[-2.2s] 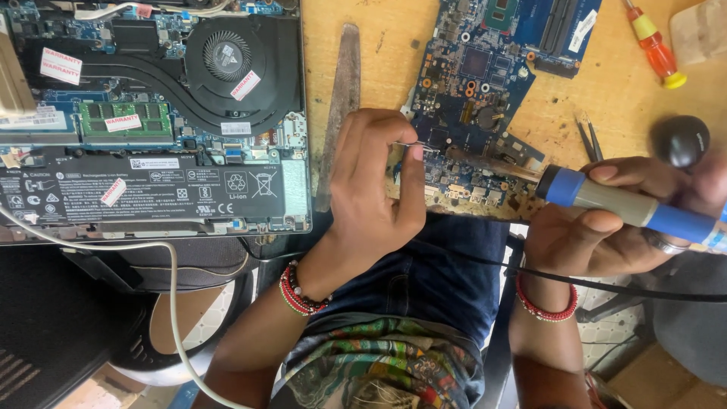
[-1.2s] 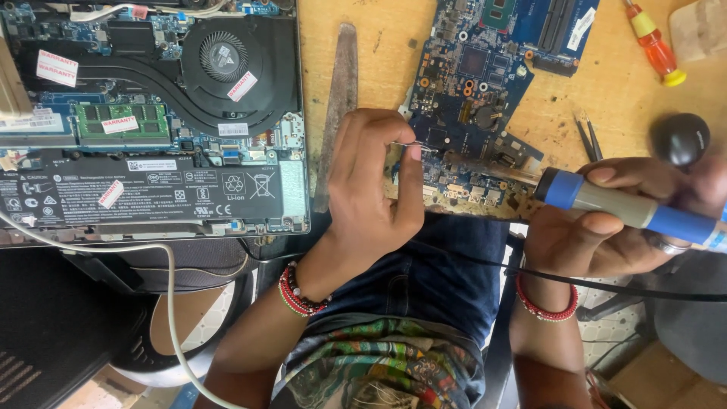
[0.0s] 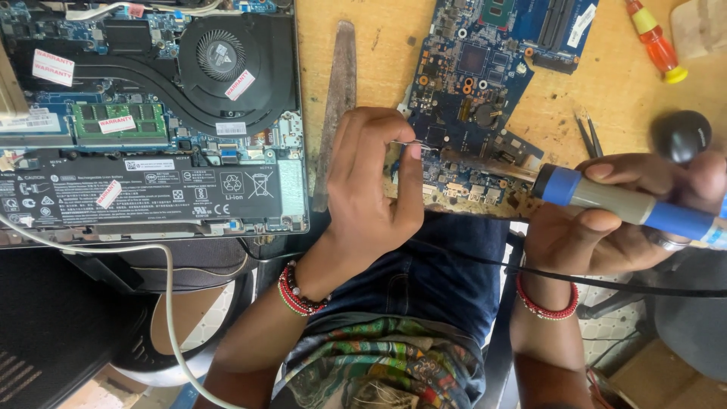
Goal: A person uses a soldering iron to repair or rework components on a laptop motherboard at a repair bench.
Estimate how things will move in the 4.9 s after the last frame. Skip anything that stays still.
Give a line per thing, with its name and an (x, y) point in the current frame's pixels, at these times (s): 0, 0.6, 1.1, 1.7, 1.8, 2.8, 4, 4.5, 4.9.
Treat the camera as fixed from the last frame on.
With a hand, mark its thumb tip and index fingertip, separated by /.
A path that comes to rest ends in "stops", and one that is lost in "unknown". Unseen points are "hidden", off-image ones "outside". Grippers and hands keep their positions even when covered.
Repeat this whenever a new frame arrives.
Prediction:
blue and grey soldering iron: (586, 192) (586, 195) (592, 194) (589, 193) (589, 194) (590, 195) (621, 187) (598, 196) (589, 194)
left hand: (411, 146)/(412, 140) (411, 147)/(413, 141) (410, 147)/(412, 142) (411, 147)/(413, 141) (411, 147)/(413, 141) (410, 146)/(411, 140) (371, 113)/(373, 85) (431, 165)/(416, 124) (426, 202)/(422, 121)
right hand: (606, 215)/(709, 168) (607, 218)/(713, 171) (606, 220)/(707, 181) (606, 222)/(713, 188) (607, 223)/(712, 184) (614, 222)/(709, 188) (644, 218)/(720, 193) (617, 221)/(701, 175) (612, 219)/(698, 170)

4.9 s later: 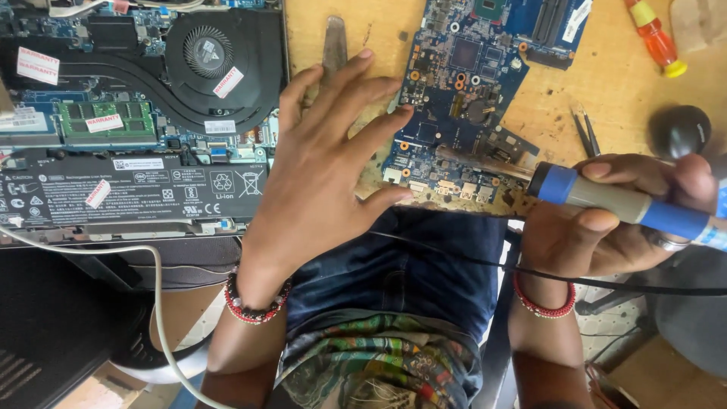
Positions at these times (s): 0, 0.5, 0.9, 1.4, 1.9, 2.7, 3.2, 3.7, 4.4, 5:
right hand: (605, 218)/(693, 168) (605, 216)/(684, 181) (608, 222)/(687, 187) (604, 222)/(682, 182) (601, 221)/(677, 184) (602, 218)/(682, 176) (604, 217)/(683, 179) (604, 224)/(680, 178) stops

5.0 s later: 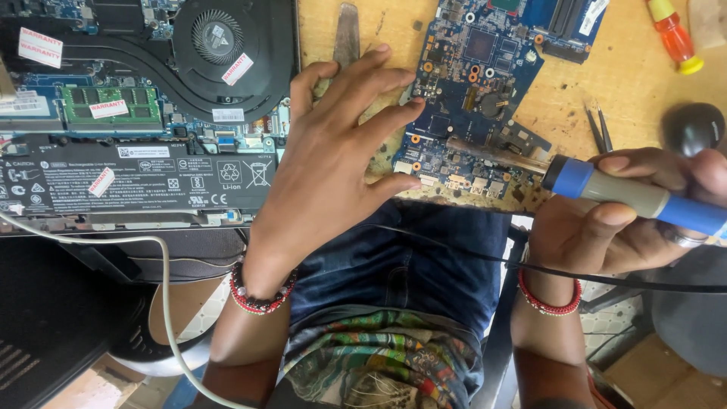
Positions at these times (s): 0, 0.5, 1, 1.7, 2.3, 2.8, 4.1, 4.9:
right hand: (623, 214)/(700, 177) (622, 214)/(703, 173) (626, 212)/(706, 171) (621, 218)/(698, 180) (627, 215)/(706, 175) (624, 217)/(702, 175) (624, 218)/(709, 177) (627, 223)/(710, 189)

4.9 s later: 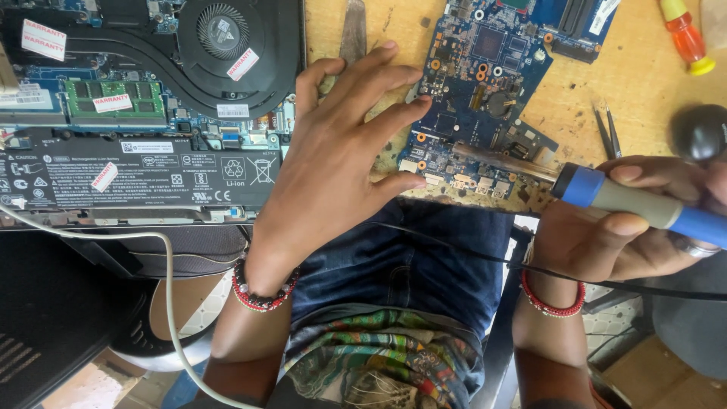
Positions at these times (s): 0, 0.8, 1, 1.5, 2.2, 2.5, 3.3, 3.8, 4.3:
right hand: (636, 224)/(722, 191) (637, 215)/(716, 174) (633, 215)/(712, 174) (636, 218)/(720, 176) (634, 220)/(710, 183) (627, 221)/(708, 183) (635, 223)/(717, 188) (631, 215)/(716, 177) (630, 222)/(708, 185)

